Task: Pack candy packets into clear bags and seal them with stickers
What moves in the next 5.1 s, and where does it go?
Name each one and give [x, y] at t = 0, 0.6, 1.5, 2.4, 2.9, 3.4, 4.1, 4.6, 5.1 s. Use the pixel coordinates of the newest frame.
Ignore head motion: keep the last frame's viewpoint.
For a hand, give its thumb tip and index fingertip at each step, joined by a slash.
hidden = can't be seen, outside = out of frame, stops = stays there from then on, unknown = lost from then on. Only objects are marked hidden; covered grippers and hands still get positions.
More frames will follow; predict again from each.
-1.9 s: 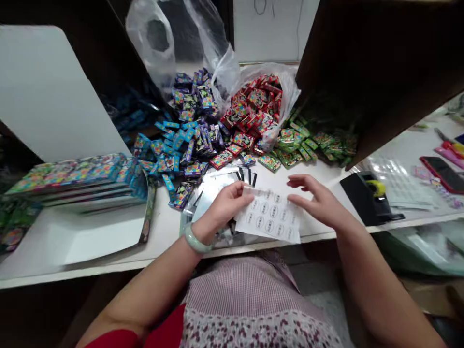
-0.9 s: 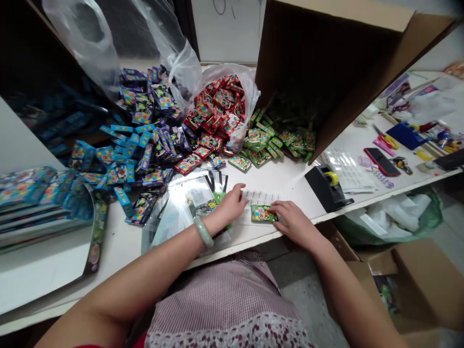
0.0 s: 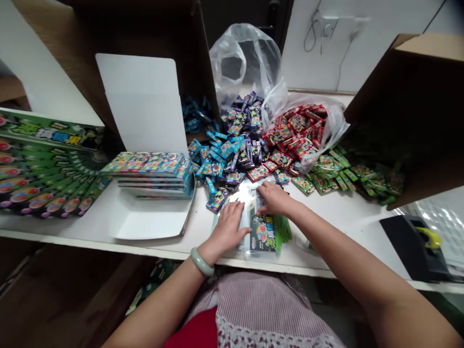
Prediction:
clear bag with printed card: [257, 227] [241, 221] [246, 207] [252, 231] [250, 249] [248, 249] [246, 254] [255, 251] [259, 245]
left hand: [249, 229]/[246, 206] [235, 211]/[236, 205] [233, 204]/[238, 193] [243, 203]/[238, 181] [237, 202]/[241, 204] [245, 207]/[245, 206] [241, 216]/[241, 215] [250, 214]/[251, 213] [248, 205]/[247, 202]
right hand: [257, 214]/[256, 193] [251, 197]/[253, 187] [266, 192]/[260, 186] [269, 224]/[272, 206] [272, 208]/[270, 209] [266, 212]/[268, 211] [267, 220]/[264, 218] [275, 217]/[273, 218] [364, 223]/[362, 223]

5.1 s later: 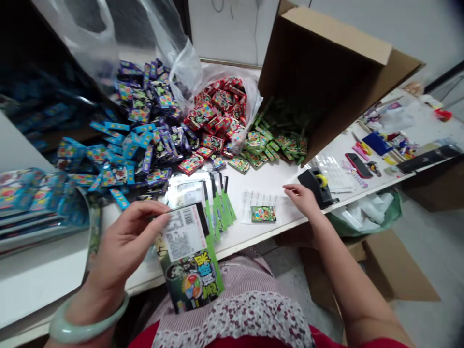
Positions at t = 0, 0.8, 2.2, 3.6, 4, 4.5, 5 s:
clear bag with printed card: [188, 257] [199, 260] [158, 223] [180, 213] [139, 213] [125, 208] [179, 217]
green candy packet: hidden hidden [251, 148] [229, 166] [194, 211] [194, 213] [214, 204]
left hand: [166, 216]/[164, 214] [181, 216]/[181, 215] [110, 205]/[102, 199] [181, 227]/[181, 194] [151, 230]/[127, 196] [148, 229]/[116, 191] [181, 242]/[171, 196]
right hand: [286, 188]/[285, 187] [268, 196]/[271, 201] [252, 152]/[251, 138] [233, 171]/[240, 168] [208, 205]/[214, 198] [210, 221]/[177, 207] [220, 218]/[196, 195]

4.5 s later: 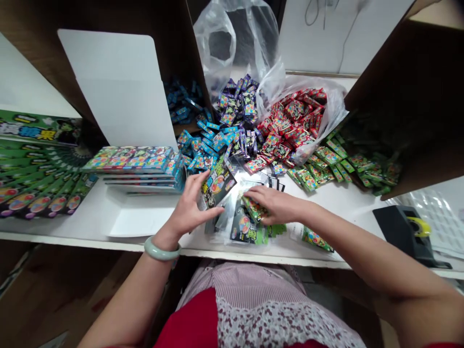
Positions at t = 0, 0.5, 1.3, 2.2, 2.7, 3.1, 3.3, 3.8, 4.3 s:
clear bag with printed card: [214, 186] [246, 206] [238, 203] [242, 205] [244, 208] [238, 205] [239, 206] [226, 204] [224, 201]
green candy packet: [254, 207] [280, 206] hidden hidden hidden hidden hidden hidden hidden
red candy packet: hidden [256, 165] [256, 165] [280, 181] [275, 203] [259, 197] hidden hidden hidden
purple candy packet: hidden hidden hidden hidden hidden hidden hidden [239, 142] [257, 147]
left hand: [224, 207]/[212, 172] [242, 228]/[245, 187] [239, 223]/[238, 186] [243, 224]/[239, 186] [242, 228]/[241, 190] [241, 226]/[236, 188] [240, 229]/[234, 188] [230, 226]/[219, 186] [227, 221]/[216, 184]
right hand: [266, 220]/[243, 197] [283, 221]/[267, 192] [274, 175]/[267, 172] [284, 183]/[288, 167] [278, 201]/[273, 186] [267, 202]/[258, 201] [259, 200]/[257, 210] [237, 154]/[238, 131] [261, 147]/[263, 135]

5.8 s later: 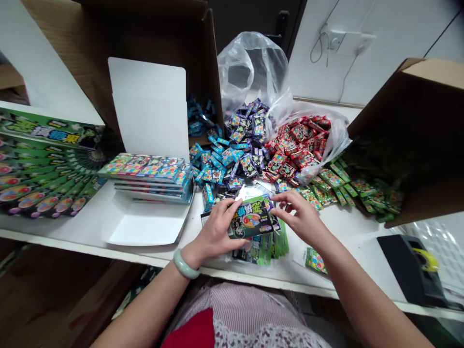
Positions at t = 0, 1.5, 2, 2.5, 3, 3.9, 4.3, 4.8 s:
clear bag with printed card: [248, 218] [223, 222] [218, 213] [246, 223] [247, 215] [255, 261] [257, 264] [256, 269]
blue candy packet: hidden [225, 150] [260, 181] [278, 213] [268, 206] [259, 227] [262, 231] [260, 238]
left hand: [245, 241]/[242, 201] [227, 249]/[213, 203] [224, 233]/[214, 196] [246, 246]/[243, 203] [245, 240]/[237, 201] [249, 243]/[249, 221] [252, 231]/[253, 224] [255, 232]/[253, 238]
right hand: [273, 210]/[271, 202] [224, 162]/[230, 157] [269, 178]/[274, 168] [275, 201]/[281, 197] [268, 202]/[265, 194] [274, 235]/[273, 228] [276, 237]/[275, 230] [268, 237]/[273, 244]

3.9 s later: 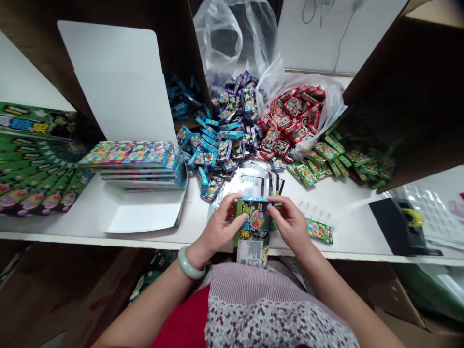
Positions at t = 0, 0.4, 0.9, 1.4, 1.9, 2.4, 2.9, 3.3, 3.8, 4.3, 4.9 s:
clear bag with printed card: [253, 232] [254, 234] [253, 238] [254, 235] [259, 229] [262, 229] [261, 229] [265, 232] [255, 235] [255, 236] [129, 149]
left hand: [246, 217]/[245, 197] [247, 204]/[248, 199] [250, 205]/[249, 211] [247, 212]/[250, 209] [246, 204]/[248, 202] [248, 202]/[250, 201] [249, 203]/[248, 200] [255, 206]/[255, 205] [254, 207]/[252, 207] [257, 224]/[255, 208] [117, 157]/[135, 143]
right hand: [270, 207]/[268, 201] [271, 208]/[271, 202] [264, 208]/[269, 214] [269, 212]/[266, 208] [342, 206]/[338, 204] [333, 211]/[329, 211] [331, 213]/[330, 213] [321, 207]/[322, 211] [256, 203]/[263, 204] [256, 208]/[259, 205] [240, 222]/[242, 223]

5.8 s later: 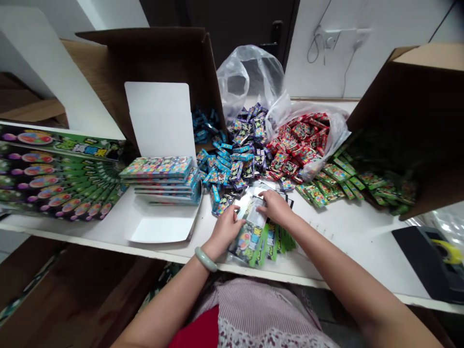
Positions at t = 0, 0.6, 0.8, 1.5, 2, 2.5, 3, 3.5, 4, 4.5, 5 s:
clear bag with printed card: [249, 227] [263, 209] [262, 211] [255, 223] [263, 240] [272, 268] [268, 273] [263, 274] [262, 273] [277, 265] [284, 263]
left hand: [244, 219]/[242, 211] [254, 215]/[259, 200] [249, 213]/[257, 204] [250, 214]/[251, 207] [256, 216]/[252, 203] [262, 227]/[263, 211] [260, 222]/[261, 215] [265, 223]/[261, 223] [258, 234]/[259, 232] [263, 224]/[262, 222] [270, 220]/[265, 216]
right hand: [258, 210]/[259, 200] [272, 206]/[267, 206] [270, 206]/[264, 209] [262, 239]/[270, 235] [272, 266]/[270, 253] [289, 230]/[291, 209] [291, 226]/[291, 218] [279, 226]/[282, 227] [286, 241]/[283, 241] [305, 234]/[297, 219] [337, 234]/[335, 236]

